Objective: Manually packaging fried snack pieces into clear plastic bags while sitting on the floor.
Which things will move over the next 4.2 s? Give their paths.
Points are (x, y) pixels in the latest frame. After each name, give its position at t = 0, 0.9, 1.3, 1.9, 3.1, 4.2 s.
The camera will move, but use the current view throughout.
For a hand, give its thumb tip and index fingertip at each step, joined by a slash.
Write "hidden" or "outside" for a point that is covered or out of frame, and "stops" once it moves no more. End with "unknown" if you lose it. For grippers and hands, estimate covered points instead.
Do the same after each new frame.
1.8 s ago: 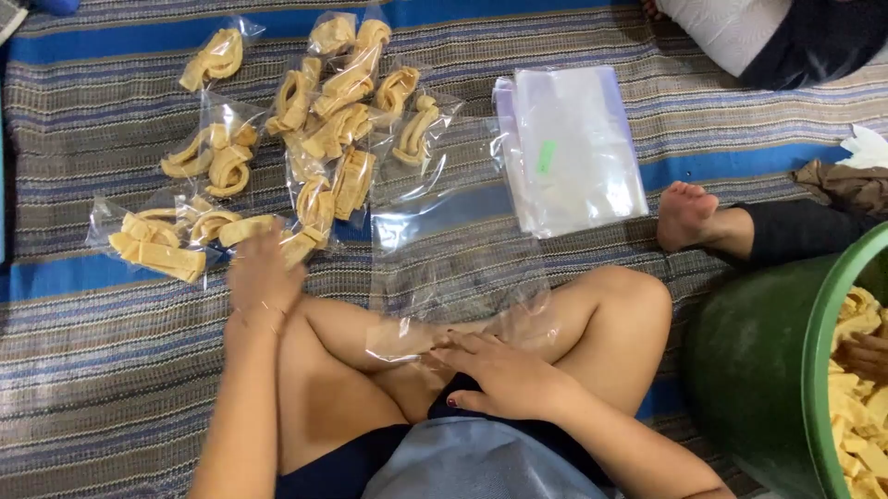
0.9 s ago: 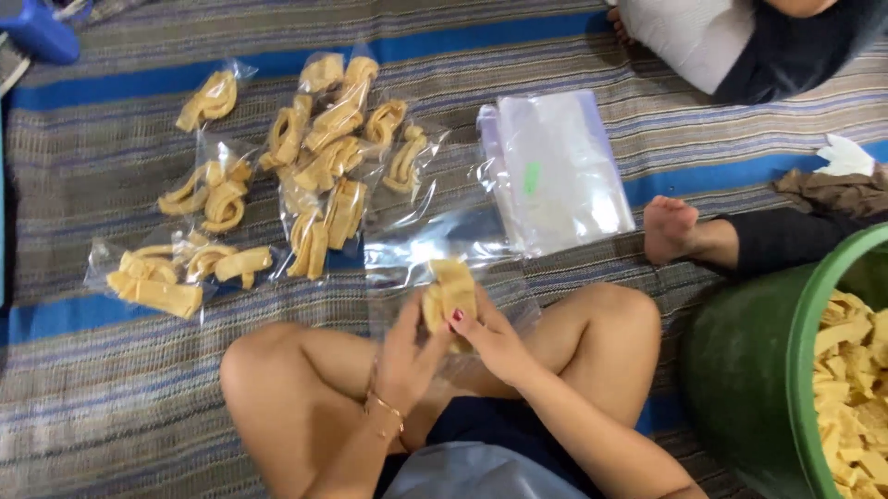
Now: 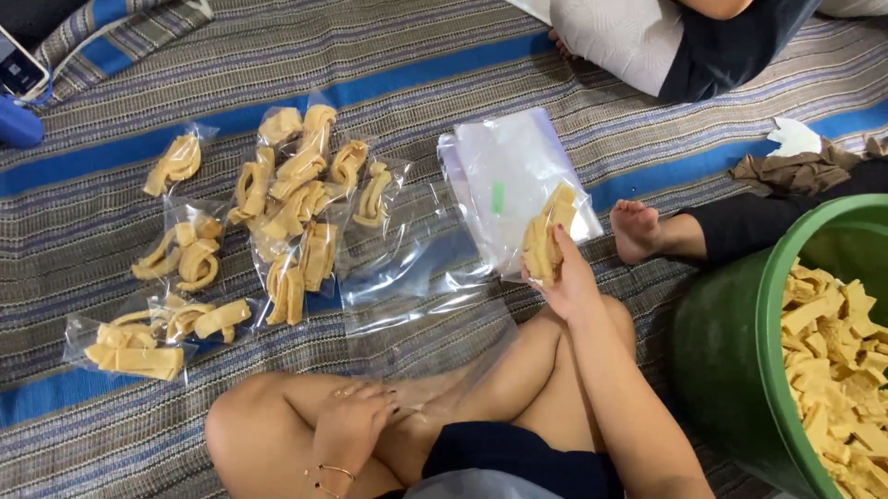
large clear plastic bag: (423, 298) (418, 327) (418, 335) (420, 335) (404, 335) (414, 301)
small packet of fried snacks: (548, 236) (550, 238) (548, 237) (547, 237) (480, 368) (427, 293)
left hand: (382, 406)/(384, 390) (391, 397)/(380, 403) (389, 399)/(379, 398) (392, 416)/(381, 406) (374, 386)/(389, 374) (393, 277)/(403, 241)
right hand: (555, 227)/(535, 229) (557, 230)/(534, 234) (555, 231)/(534, 234) (550, 237)/(536, 234) (502, 347)/(463, 324) (436, 302)/(441, 293)

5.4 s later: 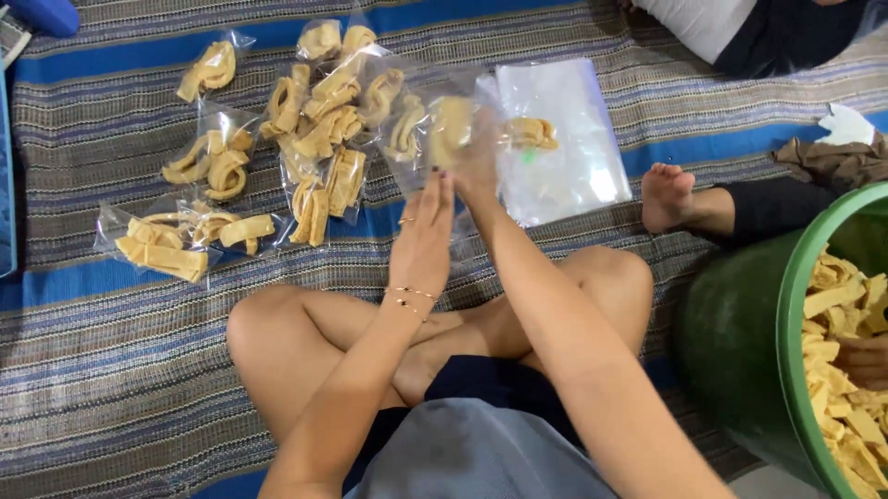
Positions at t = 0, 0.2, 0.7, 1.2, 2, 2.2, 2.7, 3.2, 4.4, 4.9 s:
large clear plastic bag: (441, 159) (437, 154) (463, 162) (467, 167) (476, 163) (465, 169) (458, 167) (496, 156) (455, 240) (459, 259)
small packet of fried snacks: (451, 132) (431, 171) (460, 127) (468, 131) (452, 102) (440, 122) (435, 119) (440, 55) (436, 169) (421, 183)
left hand: (423, 232)/(443, 190) (435, 239)/(458, 201) (458, 252)/(479, 219) (472, 265)/(445, 241) (494, 291)/(467, 267) (468, 270)/(400, 235) (472, 272)/(488, 251) (501, 263)/(433, 220) (405, 293)/(429, 304) (381, 248)/(393, 241)
right hand: (443, 149)/(444, 142) (437, 174)/(443, 158) (440, 148)/(472, 121) (472, 132)/(491, 121) (442, 109)/(464, 83) (434, 149)/(458, 96) (453, 143)/(434, 102) (440, 78)/(453, 36) (434, 187)/(434, 154) (432, 213)/(414, 198)

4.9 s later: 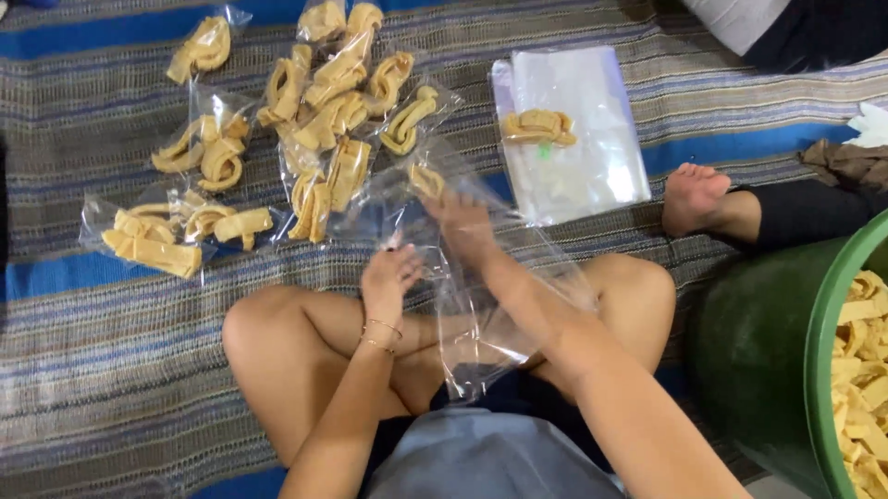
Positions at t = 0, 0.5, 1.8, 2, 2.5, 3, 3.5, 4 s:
small packet of fried snacks: (427, 183) (439, 160) (451, 165) stops
left hand: (383, 250)/(396, 242) (375, 253)/(375, 247) (382, 251)/(383, 240) stops
right hand: (438, 215)/(419, 198) (452, 190)/(441, 167) (443, 205)/(436, 196) (457, 207)/(453, 196) (498, 303)/(475, 275) (550, 362)/(536, 364) (561, 185)/(555, 178) (545, 142)/(544, 124)

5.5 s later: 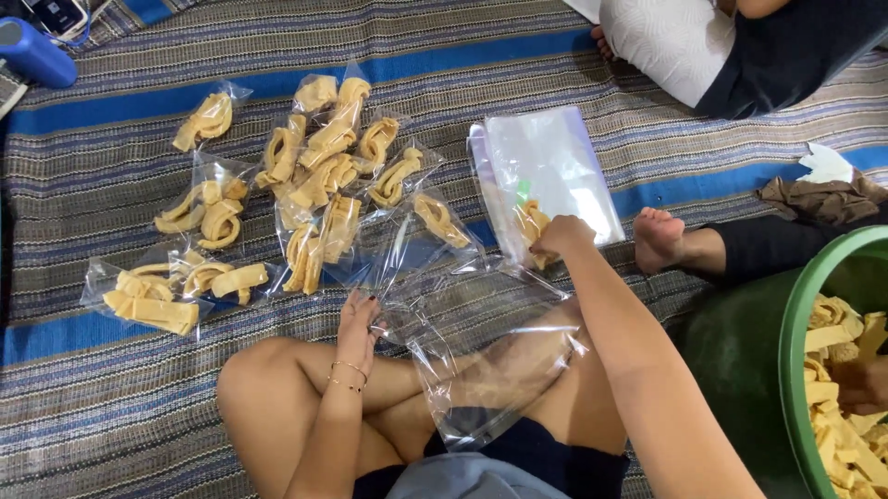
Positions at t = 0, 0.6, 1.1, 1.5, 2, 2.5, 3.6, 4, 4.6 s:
small packet of fried snacks: (534, 229) (513, 197) (426, 266) (393, 291) (408, 303) (400, 313) (378, 331) (377, 339) (386, 347)
left hand: (375, 295)/(357, 290) (376, 293)/(329, 274) (428, 297)/(409, 274) (409, 307)/(392, 287) (413, 325)/(397, 304) (413, 329)/(396, 302) (353, 313)/(358, 302) (332, 310)/(352, 291) (344, 323)/(363, 320)
right hand: (530, 251)/(555, 235) (501, 208)/(518, 198) (417, 314)/(441, 248) (395, 349)/(403, 285) (421, 309)/(403, 299) (426, 311)/(410, 312) (394, 357)/(399, 341) (396, 361)/(396, 347) (384, 369)/(385, 323)

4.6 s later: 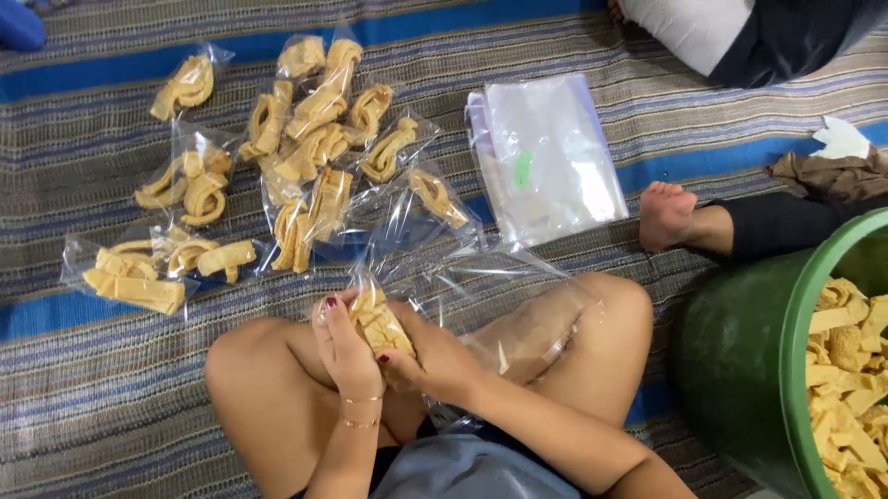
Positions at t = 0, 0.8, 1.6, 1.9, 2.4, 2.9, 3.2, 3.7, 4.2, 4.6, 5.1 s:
small packet of fried snacks: (379, 328) (380, 347) (391, 344) (390, 337) (397, 314) (389, 304) (388, 333) (405, 326) (406, 325) (406, 326) (494, 260)
left hand: (335, 303)/(355, 300) (332, 305)/(337, 305) (346, 307)/(363, 305) (321, 313)/(346, 291) (397, 315)/(393, 295) (363, 314)/(375, 295) (370, 297)/(372, 285) (381, 309)/(389, 301) (382, 309)/(389, 304) (383, 310)/(390, 302) (384, 295)/(356, 251)
right hand: (376, 352)/(378, 303) (638, 224)/(659, 203) (413, 376)/(405, 324) (409, 375)/(407, 319) (414, 350)/(414, 319) (428, 338)/(414, 303) (415, 365)/(408, 334) (409, 330)/(408, 290) (413, 334)/(409, 295) (409, 328)/(400, 289) (540, 250)/(512, 245)

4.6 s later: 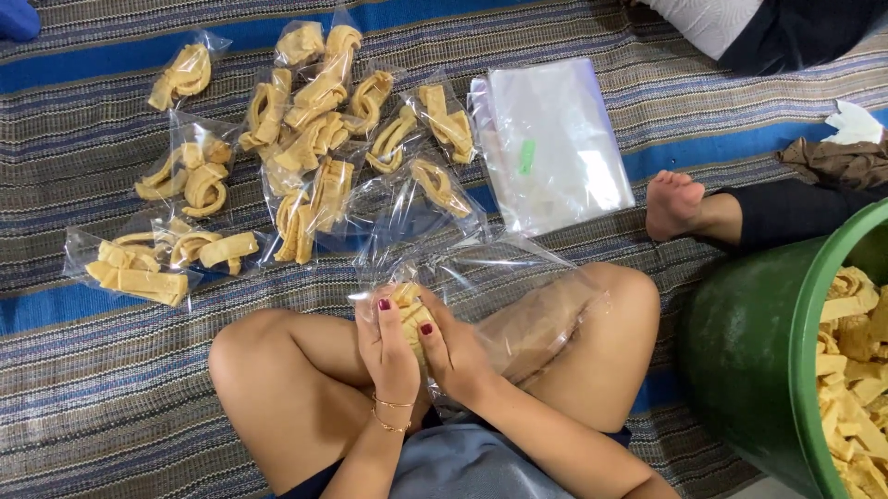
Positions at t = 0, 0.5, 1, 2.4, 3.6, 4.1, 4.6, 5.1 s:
small packet of fried snacks: (411, 316) (499, 249) hidden hidden hidden hidden hidden hidden
small packet of fried snacks: (293, 227) (293, 227) (293, 227) (291, 218) (270, 212) (300, 246) (414, 293) (425, 297)
left hand: (387, 300)/(394, 292) (388, 285)/(359, 241) (308, 288)/(301, 265) (299, 241)/(266, 224) (254, 251)/(244, 234) (274, 268)/(320, 254) (400, 310)/(401, 284) (410, 313)/(410, 289)
right hand: (414, 318)/(404, 279) (546, 238)/(518, 233) outside outside (604, 198)/(602, 184) (603, 197)/(602, 182) (597, 210)/(596, 193) (442, 313)/(423, 279)

